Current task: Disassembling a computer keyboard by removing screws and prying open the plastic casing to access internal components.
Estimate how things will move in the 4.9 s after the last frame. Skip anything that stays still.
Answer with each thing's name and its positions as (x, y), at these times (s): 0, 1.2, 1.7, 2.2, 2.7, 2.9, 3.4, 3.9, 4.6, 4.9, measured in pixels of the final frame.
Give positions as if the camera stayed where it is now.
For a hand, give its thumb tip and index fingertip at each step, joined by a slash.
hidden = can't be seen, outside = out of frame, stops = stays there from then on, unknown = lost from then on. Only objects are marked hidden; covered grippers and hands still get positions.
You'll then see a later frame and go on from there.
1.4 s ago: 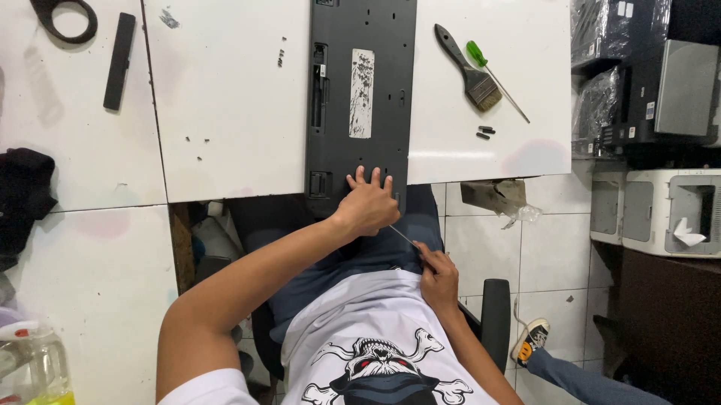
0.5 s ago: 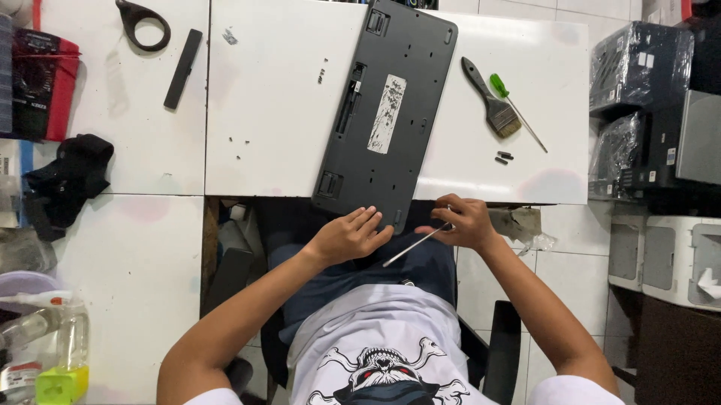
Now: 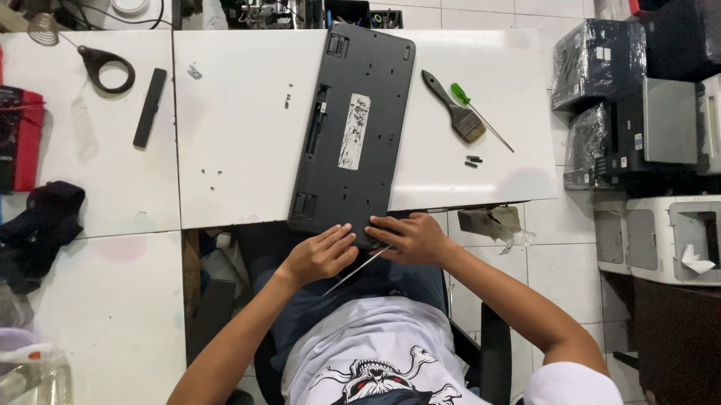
black keyboard: (354, 134) (352, 138) (351, 138) (350, 138) (342, 152) (339, 157) (337, 182) (344, 187) stops
long screwdriver with dark green handle: (363, 267) (364, 278) (359, 282) (353, 285) (398, 106) (373, 46) (407, 77) (447, 108) (495, 101) (491, 102)
left hand: (353, 246)/(356, 248) (319, 245)/(308, 235) (313, 243)/(303, 233) (313, 243)/(304, 231) (297, 253)/(293, 241) (290, 258)/(285, 244) (258, 263)/(253, 243) (239, 242)/(238, 227) (263, 241)/(260, 238) (265, 244)/(261, 237)
right hand: (373, 249)/(365, 230) (363, 251)/(348, 239) (363, 252)/(346, 240) (362, 254)/(347, 241) (391, 94)/(388, 95) (393, 72)/(386, 56) (412, 93)/(417, 109) (448, 130)/(437, 131) (503, 115)/(504, 108) (496, 109)/(499, 100)

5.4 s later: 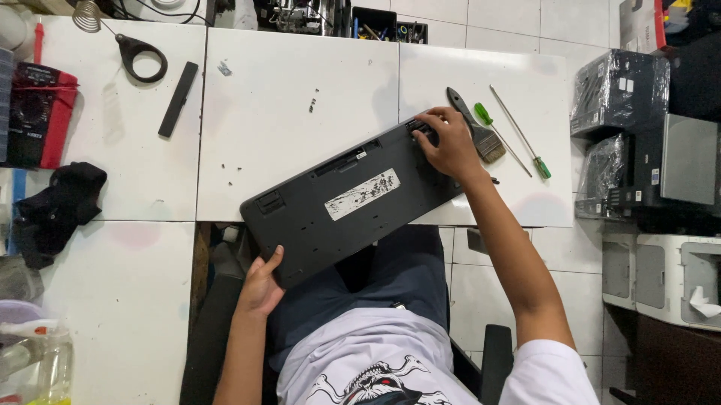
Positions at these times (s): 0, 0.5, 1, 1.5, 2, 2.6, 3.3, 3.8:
black keyboard: (362, 196) (360, 196) (357, 199) (347, 209) (344, 209) (346, 209) (351, 210) (354, 214)
left hand: (281, 246)/(285, 233) (288, 246)/(245, 227) (291, 262)/(280, 250) (342, 250)/(332, 232) (332, 246)/(332, 240) (333, 246)/(334, 237) (338, 249)/(337, 240) (343, 258)/(341, 249)
right hand: (414, 134)/(414, 118) (416, 120)/(433, 110) (417, 92)/(431, 108) (415, 101)/(423, 128) (404, 116)/(420, 144) (400, 122)/(418, 145) (346, 144)/(373, 160) (345, 144)/(375, 162)

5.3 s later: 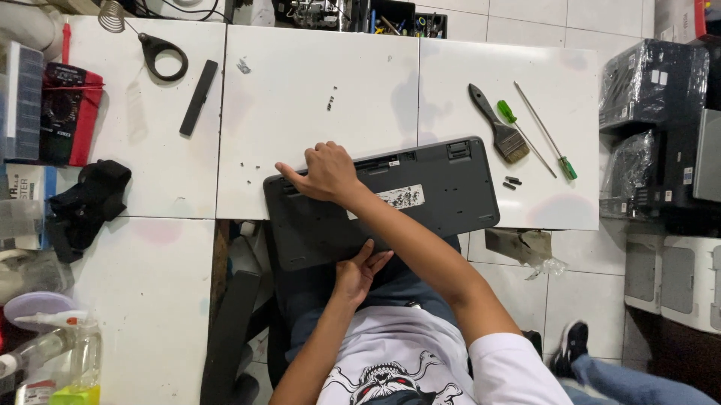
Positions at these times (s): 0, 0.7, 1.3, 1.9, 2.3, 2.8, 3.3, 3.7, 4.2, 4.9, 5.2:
left hand: (373, 245)/(374, 245) (374, 242)/(374, 243) (372, 240)/(376, 242) (375, 247)/(373, 246) (367, 239)/(367, 233) (357, 237)/(358, 231) (424, 261)/(434, 228) (424, 245)/(431, 175) stops
right hand: (278, 166)/(315, 171) (265, 179)/(300, 170) (258, 203)/(273, 180) (259, 206)/(268, 189) (299, 165)/(323, 163) (417, 125)/(440, 142) (422, 120)/(441, 141) (420, 122)/(437, 142) (416, 124)/(435, 143) stops

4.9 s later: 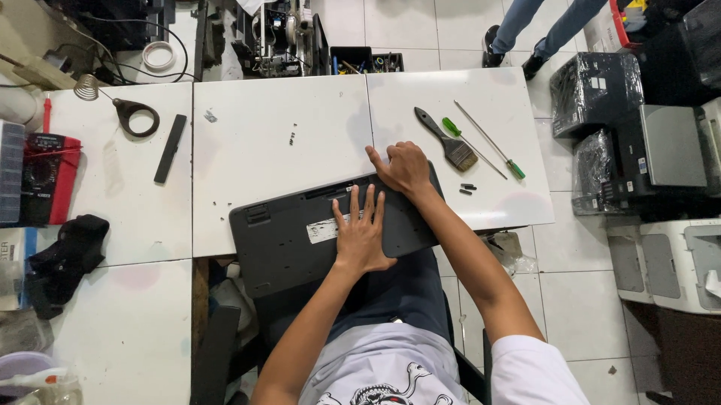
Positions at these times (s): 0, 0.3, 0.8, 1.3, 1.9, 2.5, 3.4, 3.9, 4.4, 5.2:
left hand: (391, 261)/(383, 194) (391, 260)/(383, 194) (402, 262)/(384, 192) (422, 171)/(408, 163) (440, 167)/(419, 152) (436, 166)/(421, 155) (416, 167)/(401, 146) (275, 238)/(226, 227) (287, 275)/(224, 237) (288, 272)/(229, 240)
right hand: (366, 150)/(391, 166) (367, 151)/(392, 166) (382, 152)/(395, 157) (427, 238)/(453, 205) (419, 247)/(451, 208) (418, 246)/(450, 206) (417, 236)/(447, 208) (418, 167)/(440, 164) (418, 141)/(431, 154) (419, 139)/(427, 151)

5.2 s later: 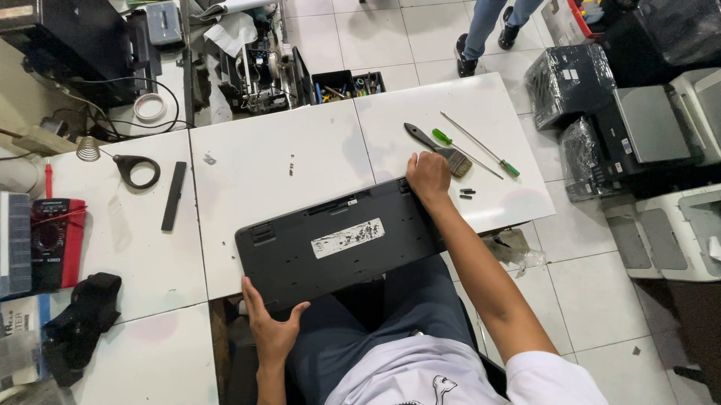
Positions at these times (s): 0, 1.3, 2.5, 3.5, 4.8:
left hand: (305, 301)/(243, 277) (307, 304)/(258, 314) (390, 275)/(387, 275) (387, 278)/(382, 283) (397, 274)/(400, 277)
right hand: (413, 154)/(422, 164) (389, 165)/(407, 184) (378, 180)/(400, 189) (373, 179)/(400, 191) (380, 176)/(406, 193)

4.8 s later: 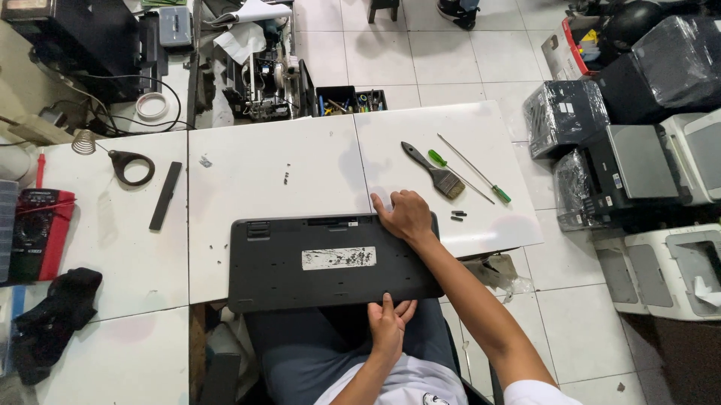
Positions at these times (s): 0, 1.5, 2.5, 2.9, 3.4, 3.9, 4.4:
left hand: (384, 294)/(387, 298) (386, 291)/(389, 288) (300, 264)/(301, 255) (271, 226)/(255, 228) (258, 218)/(237, 228) stops
right hand: (373, 196)/(398, 214) (377, 198)/(401, 212) (420, 219)/(433, 205) (426, 219)/(441, 210) stops

